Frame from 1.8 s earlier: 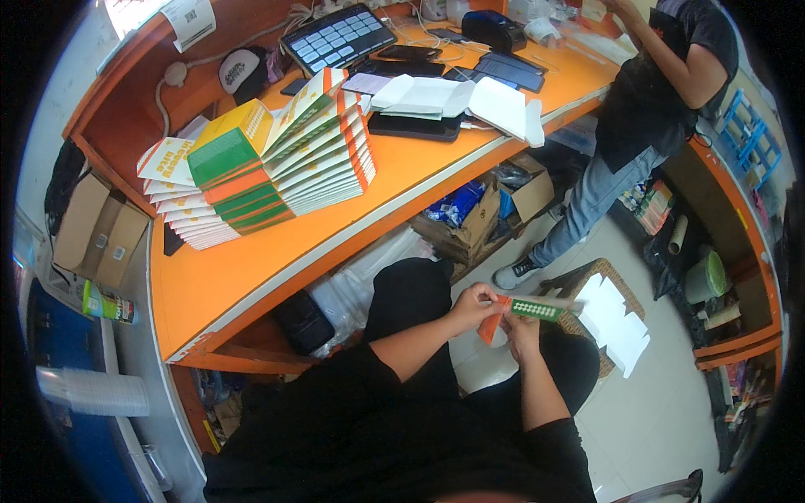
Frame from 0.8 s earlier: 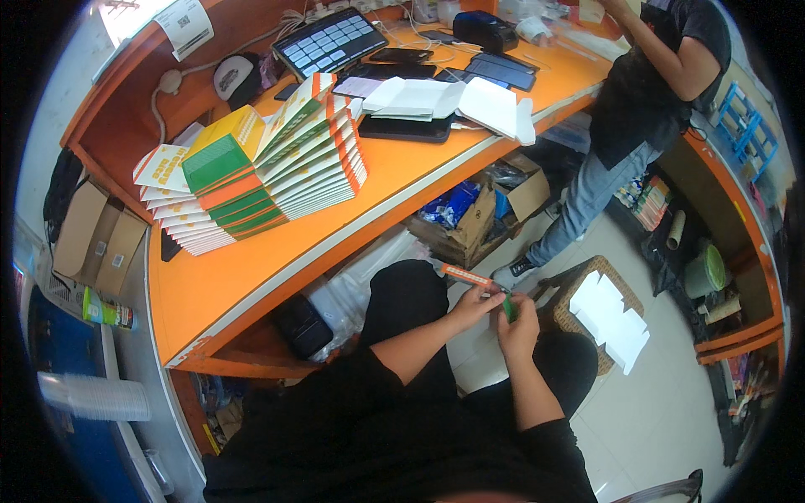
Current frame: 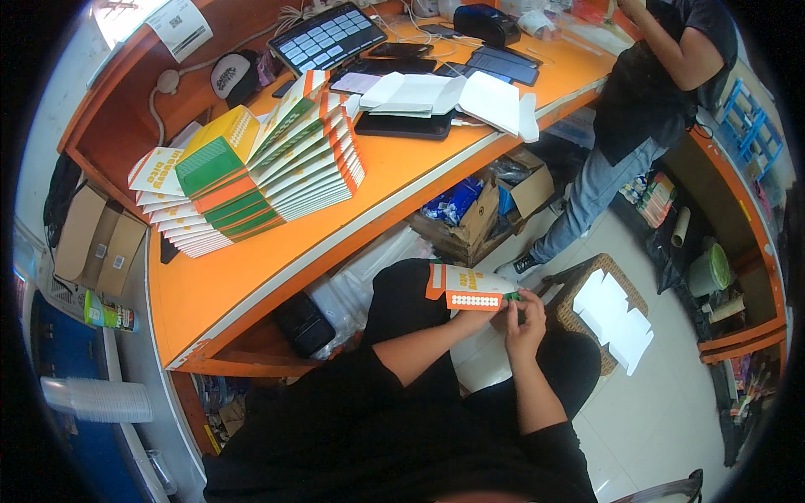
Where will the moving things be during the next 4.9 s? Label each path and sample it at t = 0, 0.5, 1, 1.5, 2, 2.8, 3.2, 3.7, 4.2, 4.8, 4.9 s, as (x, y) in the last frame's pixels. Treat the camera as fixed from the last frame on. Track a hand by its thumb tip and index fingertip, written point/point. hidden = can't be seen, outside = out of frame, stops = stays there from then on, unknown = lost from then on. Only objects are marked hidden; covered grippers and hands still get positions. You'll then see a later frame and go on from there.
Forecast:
yellow, green and orange paper food box: (481, 289) (484, 292) (494, 315) (490, 334) (489, 341) (507, 322) (500, 329) (490, 341) (492, 340) (481, 343) (482, 345)
left hand: (504, 301)/(501, 295) (506, 303)/(508, 304) (502, 336)/(503, 327) (495, 290)/(498, 291) (503, 302)/(508, 303) (489, 288)/(484, 286) (502, 311)/(499, 310) (498, 302)/(490, 300) (502, 302)/(497, 290) (495, 290)/(492, 291) (495, 291)/(493, 295)
right hand: (511, 305)/(515, 306) (512, 306)/(511, 304) (511, 306)/(512, 293) (506, 308)/(509, 306) (507, 307)/(508, 309) (540, 296)/(545, 296) (521, 297)/(516, 303) (501, 308)/(501, 306) (508, 306)/(501, 303) (521, 297)/(510, 303) (517, 299)/(505, 309)

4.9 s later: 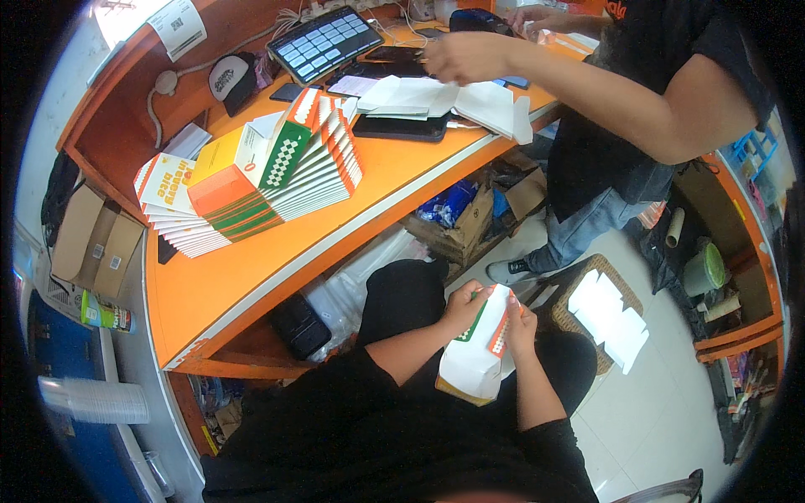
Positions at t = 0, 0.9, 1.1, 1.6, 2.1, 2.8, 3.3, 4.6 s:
yellow, green and orange paper food box: (478, 345) (506, 301) (518, 297) (440, 262) (195, 137) (221, 153) (224, 148) (216, 150)
left hand: (490, 291)/(488, 295) (502, 317)/(507, 300) (508, 325)/(511, 293) (437, 306)/(417, 255) (238, 140)/(202, 129) (272, 159)/(237, 155) (280, 153)/(261, 158) (255, 150)/(241, 152)
right hand: (512, 299)/(500, 309) (513, 301)/(505, 307) (521, 297)/(514, 294) (523, 296)/(511, 282) (519, 294)/(507, 283) (514, 297)/(503, 288) (512, 297)/(503, 289) (508, 298)/(499, 293)

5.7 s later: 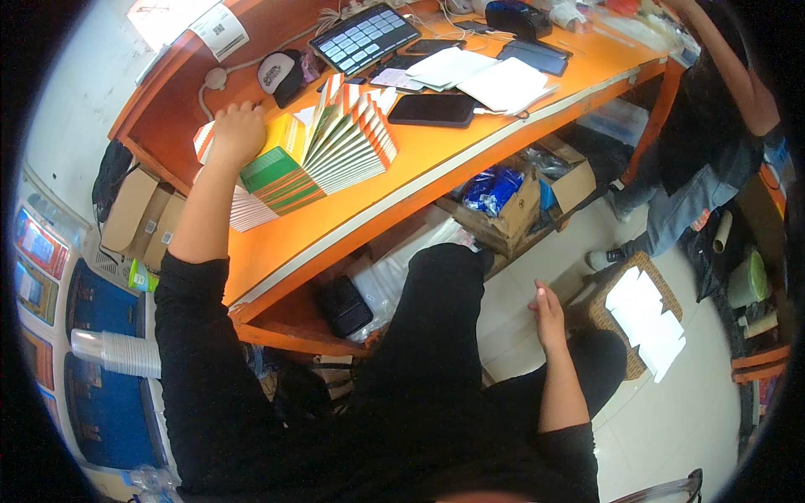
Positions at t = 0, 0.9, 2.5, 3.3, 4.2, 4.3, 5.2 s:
yellow, green and orange paper food box: (282, 138) (280, 93) stops
yellow, green and orange paper food box: (645, 322) (645, 322) (650, 324) (630, 266) (557, 283) (553, 287) (536, 316)
left hand: (259, 120)/(254, 115) (376, 200)/(383, 160) (509, 306)/(515, 296) (528, 300)/(529, 262) (535, 284)/(533, 280) (535, 282)/(532, 280) (531, 279)/(539, 265)
right hand: (542, 290)/(536, 283) (618, 319)/(622, 317) (628, 295)/(631, 291) (588, 284)/(591, 271) (546, 289)/(546, 290) (538, 292)/(539, 293) (569, 284)/(576, 277)

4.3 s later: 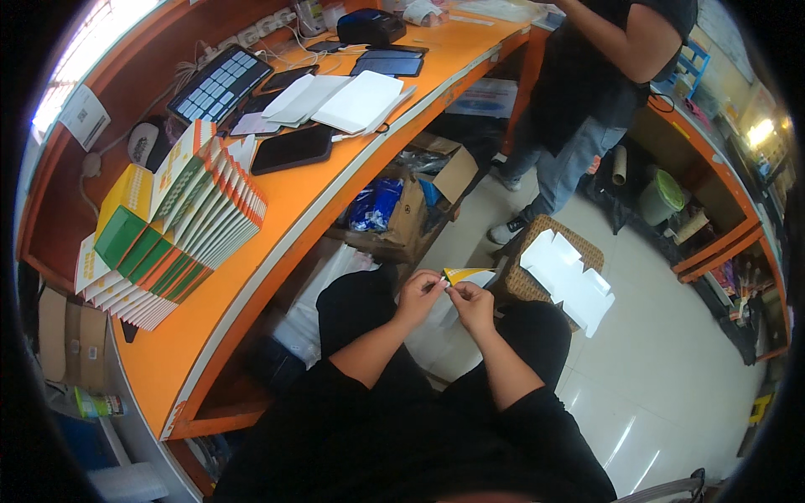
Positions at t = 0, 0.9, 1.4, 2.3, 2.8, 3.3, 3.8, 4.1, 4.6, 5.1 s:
yellow, green and orange paper food box: (463, 282) (456, 315) (436, 278) (431, 284) (454, 247) (484, 246) (465, 278) (457, 296) (463, 292) (476, 285)
left hand: (444, 283)/(440, 282) (438, 282)/(442, 266) (438, 281)/(434, 277) (441, 289)/(443, 289) (413, 262)/(419, 255) (424, 273)/(424, 266) (442, 282)/(437, 279) (438, 281)/(432, 285) (440, 282)/(438, 286) (442, 286)/(444, 285)
right hand: (450, 290)/(452, 290) (477, 273)/(482, 264) (450, 292)/(455, 291) (444, 293)/(444, 286) (468, 275)/(460, 274) (473, 275)/(467, 267) (459, 279)/(459, 279) (443, 295)/(447, 290) (447, 290)/(449, 285) (455, 286)/(451, 284)

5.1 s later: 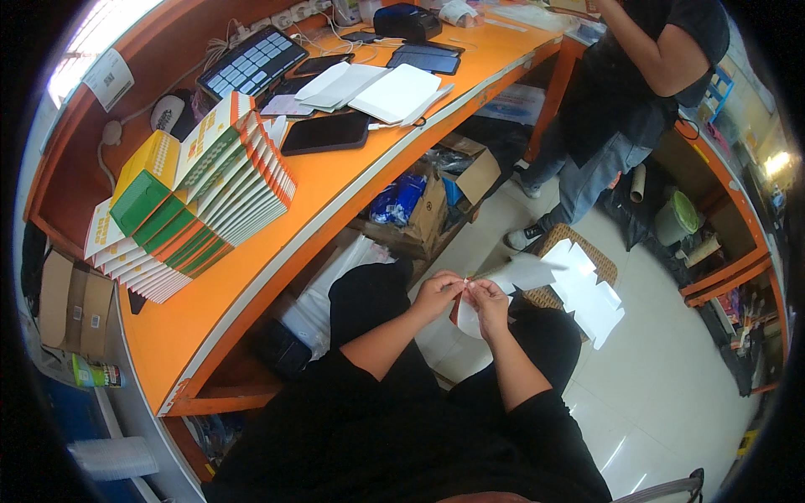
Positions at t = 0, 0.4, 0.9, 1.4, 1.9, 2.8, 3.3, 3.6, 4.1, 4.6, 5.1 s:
yellow, green and orange paper food box: (493, 287) (477, 293) (461, 269) (444, 272) (437, 278) (446, 305) (447, 321) (446, 323) (442, 319) (456, 302) (463, 296)
left hand: (460, 284)/(462, 284) (454, 285)/(460, 277) (445, 270)/(436, 269) (446, 270)/(447, 264) (456, 282)/(457, 277) (455, 304)/(457, 302) (434, 267)/(437, 275) (450, 282)/(455, 281) (447, 278)/(451, 276) (442, 276)/(436, 263) (458, 292)/(453, 293)
right hand: (472, 286)/(469, 284) (472, 289)/(469, 288) (498, 279)/(500, 268) (454, 300)/(460, 294) (468, 287)/(472, 286) (459, 287)/(459, 277) (450, 292)/(453, 288) (461, 285)/(462, 288) (453, 283)/(456, 280) (480, 274)/(483, 274) (475, 279)/(472, 282)

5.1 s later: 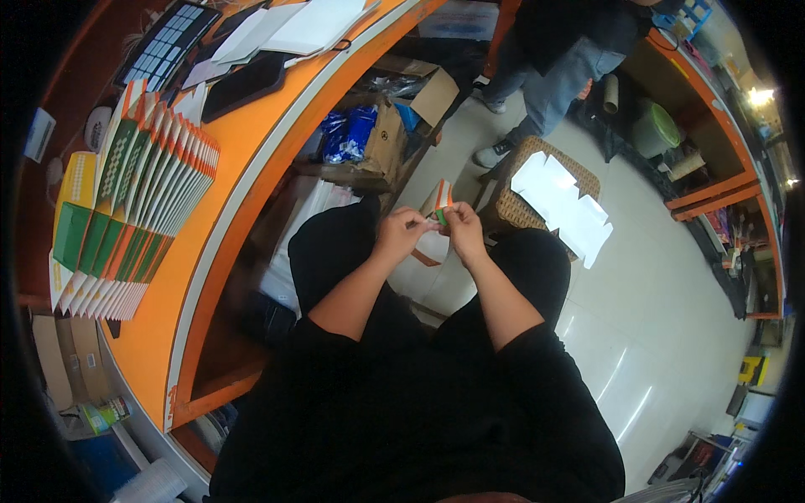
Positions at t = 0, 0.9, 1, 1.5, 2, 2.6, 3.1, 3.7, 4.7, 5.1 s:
yellow, green and orange paper food box: (433, 226) (432, 259) (429, 259) (411, 270) (429, 200) (440, 205) (407, 222) hidden (105, 201) hidden
left hand: (426, 224)/(421, 225) (423, 217)/(419, 209) (421, 216)/(416, 208) (408, 203)/(408, 211) (361, 205)/(385, 190) (443, 238)/(428, 199) (441, 227)/(416, 199) unknown
right hand: (442, 207)/(441, 210) (431, 217)/(423, 224) (427, 218)/(420, 227) (425, 207)/(426, 230) (487, 177)/(473, 184) (440, 201)/(429, 195) (418, 221)/(426, 193) (450, 227)/(495, 183) (528, 191)/(547, 170) (530, 201)/(535, 197)

